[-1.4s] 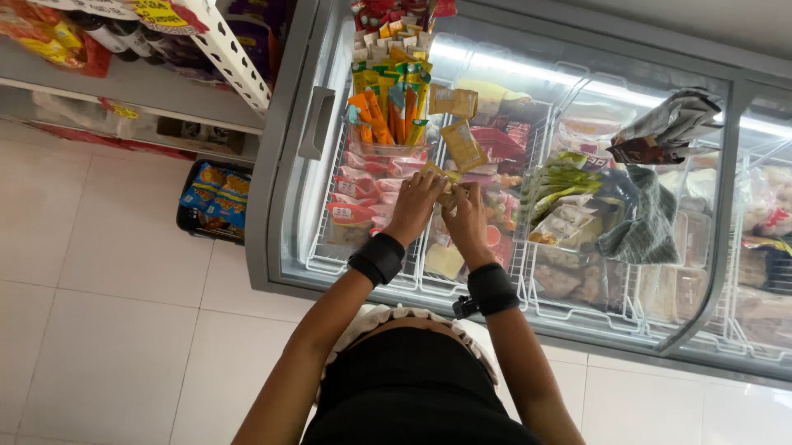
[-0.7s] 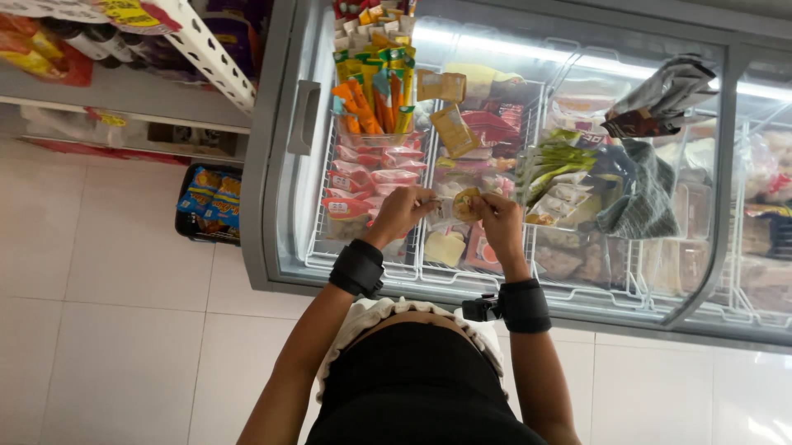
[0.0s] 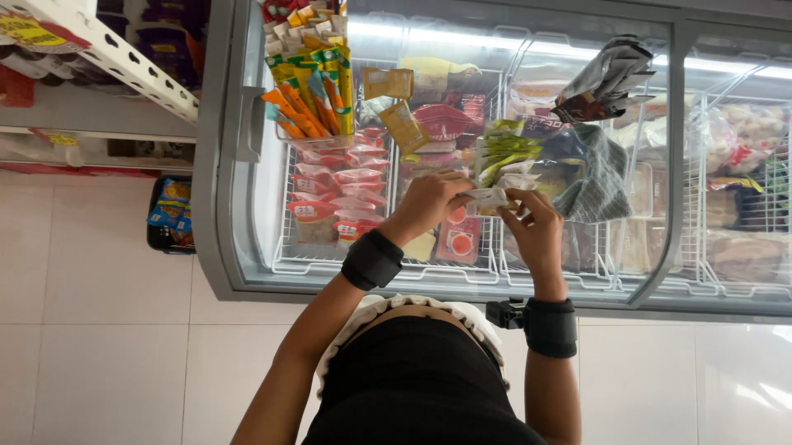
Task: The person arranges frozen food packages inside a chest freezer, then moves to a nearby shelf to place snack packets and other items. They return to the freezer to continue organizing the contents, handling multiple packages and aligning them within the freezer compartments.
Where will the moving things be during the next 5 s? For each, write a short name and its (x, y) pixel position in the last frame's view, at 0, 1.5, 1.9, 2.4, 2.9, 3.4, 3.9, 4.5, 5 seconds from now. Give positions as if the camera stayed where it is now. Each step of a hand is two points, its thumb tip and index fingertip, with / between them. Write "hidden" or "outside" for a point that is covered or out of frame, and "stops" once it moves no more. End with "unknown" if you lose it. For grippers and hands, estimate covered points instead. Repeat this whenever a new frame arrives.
gold and white sachet: (489, 200) (507, 192) (508, 197) hidden hidden hidden hidden hidden hidden
gold and white sachet: (403, 126) (403, 126) (392, 130) (397, 145) (383, 152) (399, 169) (422, 186) (514, 200) (512, 197)
left hand: (471, 201)/(471, 189) (478, 175)/(476, 155) (406, 176)/(405, 142) (397, 205)/(390, 175) (384, 176)/(391, 168) (387, 179)/(382, 175) (403, 197)/(401, 190) (493, 200)/(498, 196) (491, 187)/(487, 191)
right hand: (499, 211)/(504, 196) (522, 194)/(521, 182) (526, 188)/(522, 184) (423, 186)/(430, 160) (383, 171)/(386, 156) (421, 180)/(430, 163) (427, 196)/(437, 189) (519, 208)/(523, 194) (512, 203)/(520, 186)

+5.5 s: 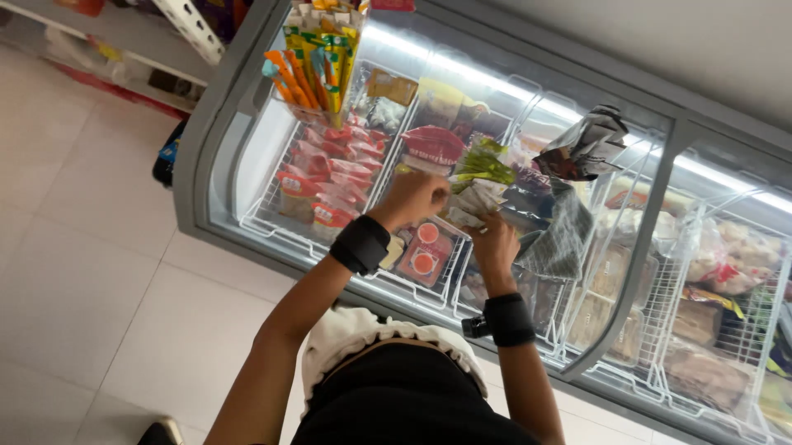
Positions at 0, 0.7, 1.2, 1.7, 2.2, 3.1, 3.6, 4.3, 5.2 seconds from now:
gold and white sachet: (391, 87) (406, 97) (385, 140) (367, 160) (370, 185) (476, 235) (482, 225) (463, 210) hidden
clear tray of green and white sachets: (480, 185) (480, 185) (480, 185) (480, 185) (480, 185) (480, 185) (480, 185) (498, 188) (493, 175)
left hand: (446, 199)/(444, 193) (411, 129)/(407, 86) (383, 166)/(389, 139) (349, 186)/(354, 153) (364, 211)/(373, 175) (466, 241)/(468, 232) (466, 238)/(473, 220) (461, 220)/(472, 199) (474, 213)/(470, 215)
right hand: (464, 228)/(477, 215) (458, 213)/(465, 208) (389, 188)/(393, 177) (378, 198)/(371, 161) (376, 215)/(371, 180) (471, 245)/(479, 229) (477, 232)/(494, 224) (467, 221)/(469, 206) (470, 217)/(468, 205)

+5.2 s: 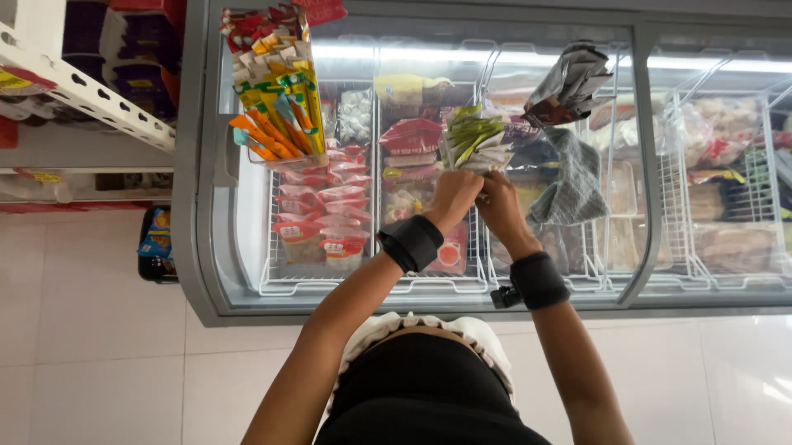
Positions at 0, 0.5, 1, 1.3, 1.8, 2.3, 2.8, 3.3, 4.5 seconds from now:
clear tray of green and white sachets: (478, 146) (478, 147) (390, 103) (366, 96) (351, 103) stops
grey checked cloth: (569, 183) (569, 183) (569, 183) (569, 183) (569, 183) (627, 200) (666, 194) stops
brown foil pouch: (557, 104) (557, 104) (557, 104) (557, 104) (557, 104) (557, 104) (574, 109) (555, 143) (552, 157)
bunch of brown and white sachets: (582, 69) (582, 69) (582, 69) (582, 69) (582, 69) (582, 69) (591, 82) (562, 117) (568, 133)
left hand: (478, 189)/(474, 191) (457, 187)/(460, 180) (380, 145)/(375, 136) (369, 135)/(363, 132) (388, 151)/(372, 120) (487, 188)/(492, 153) (568, 142)/(578, 116) (539, 164)/(546, 146) (561, 159)/(562, 108)
right hand: (479, 194)/(473, 184) (500, 188)/(501, 182) (412, 143)/(415, 144) (397, 133)/(396, 134) (497, 183)/(500, 177) (581, 200)/(587, 192) (607, 146)/(613, 135) (559, 169)/(578, 108) (563, 167)/(574, 120)

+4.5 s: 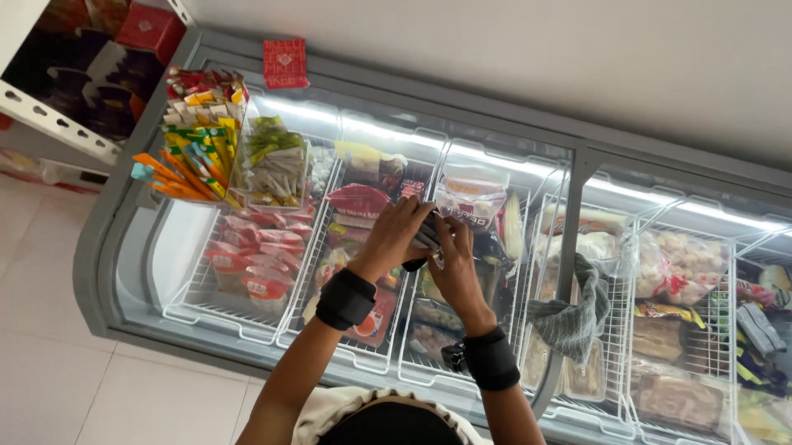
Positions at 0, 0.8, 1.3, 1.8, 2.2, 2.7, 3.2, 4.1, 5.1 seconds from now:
brown foil pouch: (421, 247) (433, 253) (466, 241) (455, 250) (453, 215) (442, 210) stops
bunch of brown and white sachets: (427, 227) (436, 236) (427, 246) (391, 228) (344, 251) (335, 262) (337, 257) (361, 192) (369, 182)
left hand: (432, 251)/(431, 202) (433, 245)/(436, 228) (421, 233)/(413, 222) (369, 212)/(359, 214) (323, 228)/(311, 228) (320, 235)/(310, 231) (318, 229)/(305, 228) (340, 216)/(322, 209) (371, 247)/(365, 218)
right hand: (431, 260)/(436, 217) (451, 255)/(454, 239) (472, 256)/(470, 244) (486, 273)/(485, 268) (481, 241)/(483, 241) (468, 225)/(474, 229) (473, 249)/(479, 250) (343, 251)/(361, 218) (552, 320)/(588, 302)

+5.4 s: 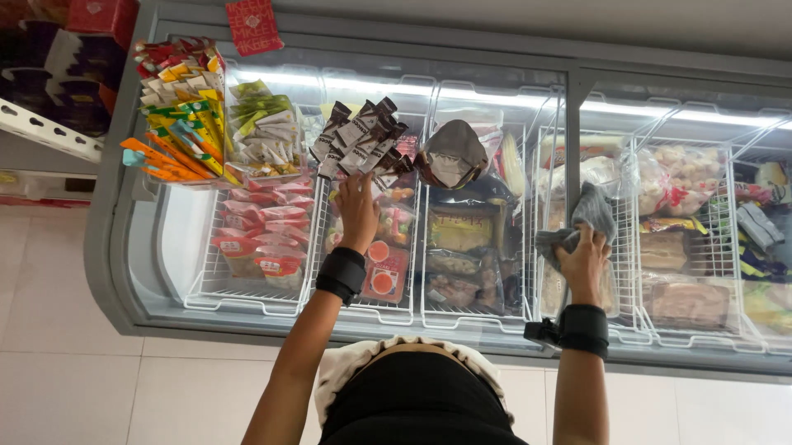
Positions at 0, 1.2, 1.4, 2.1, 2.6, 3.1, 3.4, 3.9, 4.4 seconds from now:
grey checked cloth: (578, 230) (309, 254) (313, 247) (333, 231) (362, 231) (362, 231) (362, 231) (344, 231) (325, 216)
brown and white stick sachet: hidden (303, 237) (274, 213) (301, 223) (432, 149) (444, 147) (444, 135) hidden hidden
brown and white stick sachet: hidden hidden hidden hidden hidden hidden hidden (356, 150) (273, 159)
left hand: (376, 201)/(370, 171) (299, 237)/(304, 226) (248, 214)/(255, 203) (294, 218)/(291, 217) (427, 145)/(431, 135) (405, 131)/(405, 125) (369, 155)/(350, 135) (348, 155)/(340, 146) (265, 170)/(260, 169)
right hand: (555, 249)/(578, 223) (307, 261)/(304, 228) (326, 258)/(317, 229) (348, 245)/(352, 215) (441, 159)/(444, 141) (459, 141)/(456, 136) (462, 143)/(468, 120) (336, 258)/(329, 219) (326, 214)/(331, 180)

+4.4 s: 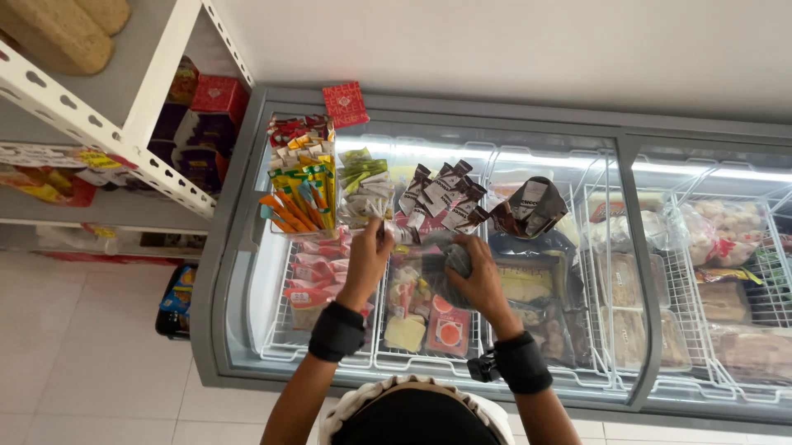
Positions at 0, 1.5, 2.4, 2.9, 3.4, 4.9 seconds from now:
grey checked cloth: (450, 272) (450, 295) (491, 301) (462, 312) (475, 245) (469, 278)
brown and white stick sachet: (379, 222) (427, 249) (534, 193) stops
brown and white stick sachet: hidden hidden hidden (462, 239) (435, 230) (497, 249)
left hand: (391, 232)/(384, 231) (423, 247)/(419, 248) (512, 198)/(514, 189) (445, 245)/(443, 239) (436, 233)/(428, 227) (496, 244)/(496, 236)
right hand: (447, 271)/(454, 240) (461, 306)/(466, 266) (564, 232)/(567, 219) (463, 331)/(450, 298) (491, 274)/(504, 243) (498, 265)/(504, 241)

